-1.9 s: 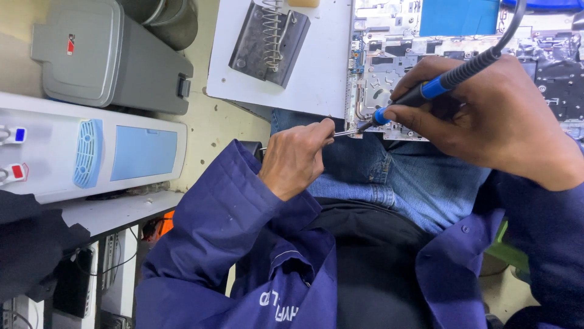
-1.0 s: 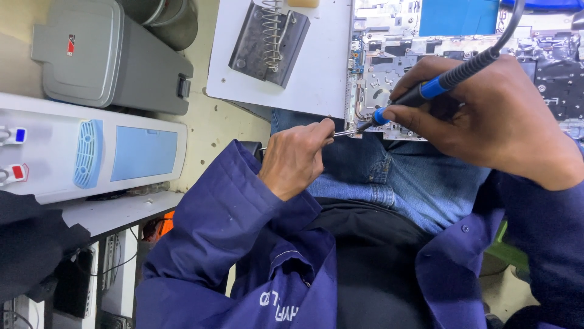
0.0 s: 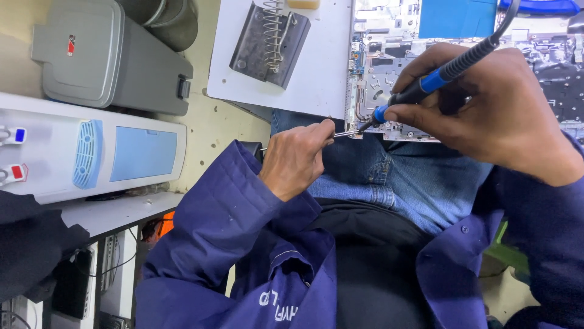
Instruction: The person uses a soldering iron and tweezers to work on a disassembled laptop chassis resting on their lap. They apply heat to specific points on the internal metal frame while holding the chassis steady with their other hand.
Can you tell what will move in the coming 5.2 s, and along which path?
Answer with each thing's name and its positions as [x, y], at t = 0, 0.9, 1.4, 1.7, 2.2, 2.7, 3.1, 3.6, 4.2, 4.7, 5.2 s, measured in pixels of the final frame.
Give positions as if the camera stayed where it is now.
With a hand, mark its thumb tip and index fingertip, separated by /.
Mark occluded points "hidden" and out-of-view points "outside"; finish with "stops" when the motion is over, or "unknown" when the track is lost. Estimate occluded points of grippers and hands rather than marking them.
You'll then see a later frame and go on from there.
right hand: [387, 117]/[402, 94] [390, 107]/[397, 92] stops

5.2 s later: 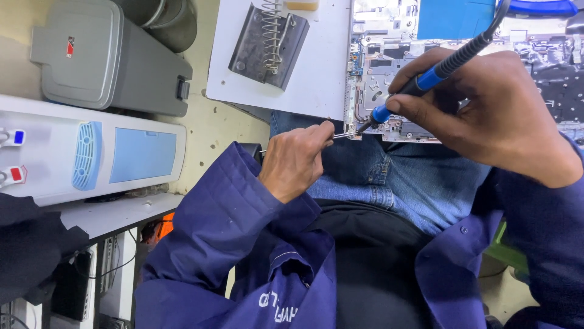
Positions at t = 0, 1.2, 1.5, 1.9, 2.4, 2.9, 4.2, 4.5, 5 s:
right hand: [390, 105]/[396, 94] [390, 107]/[395, 94] [389, 106]/[395, 95] [389, 106]/[395, 95] [390, 107]/[395, 96] [391, 106]/[398, 94] [394, 97]/[419, 72] stops

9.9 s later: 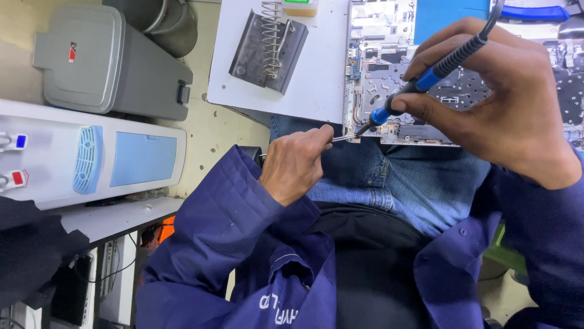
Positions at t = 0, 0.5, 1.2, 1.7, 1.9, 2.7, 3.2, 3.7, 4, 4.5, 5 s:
blue and black soldering iron: [420, 84] [420, 83] [420, 80] [478, 68] [487, 96] [531, 124] [540, 124] [535, 116] [528, 116] [535, 121] [531, 123]
metal tweezers: [337, 139] [336, 139] [337, 140] [323, 143] [318, 141] [330, 121] [330, 108] [335, 109] [328, 112] [326, 117] [341, 88]
silver laptop chassis: [463, 80] [463, 80] [463, 80] [463, 80] [463, 80] [502, 48] [502, 48] [495, 40] [487, 40] [496, 50] [528, 37]
left hand: [308, 145]/[322, 147] [314, 143]/[321, 149] [309, 145]/[322, 147] [319, 152]/[313, 147] [319, 145]/[324, 130] [346, 138]/[343, 89] [345, 121]/[342, 90] [346, 126]/[344, 96] [345, 130]/[341, 94] [345, 141]/[337, 95] [355, 111]/[356, 67]
right hand: [392, 105]/[412, 72] [392, 110]/[405, 79] [392, 98]/[401, 84] [517, 30]/[512, 66] [525, 62]/[520, 78] [540, 108]/[536, 104] [538, 114]/[537, 105] [537, 103]/[537, 94] [528, 103]/[530, 95] [534, 107]/[536, 99] [532, 111]/[529, 103]

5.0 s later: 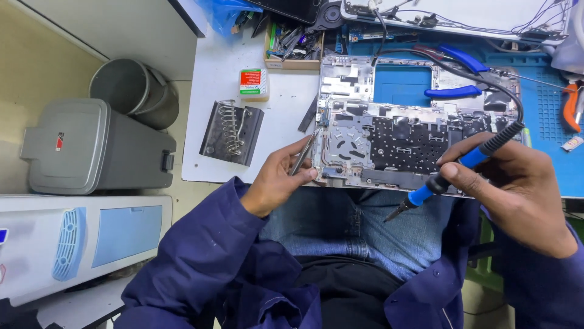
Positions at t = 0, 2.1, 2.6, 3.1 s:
blue and black soldering iron: [447, 177] [451, 199] [446, 198] [444, 197]
metal tweezers: [302, 155] [293, 180] stops
silver laptop chassis: [416, 123] [386, 127] stops
left hand: [316, 174]/[312, 137] [307, 188]/[310, 174] stops
right hand: [444, 168]/[442, 161] [473, 185]/[462, 175] [466, 182]/[455, 175] [463, 183]/[452, 175]

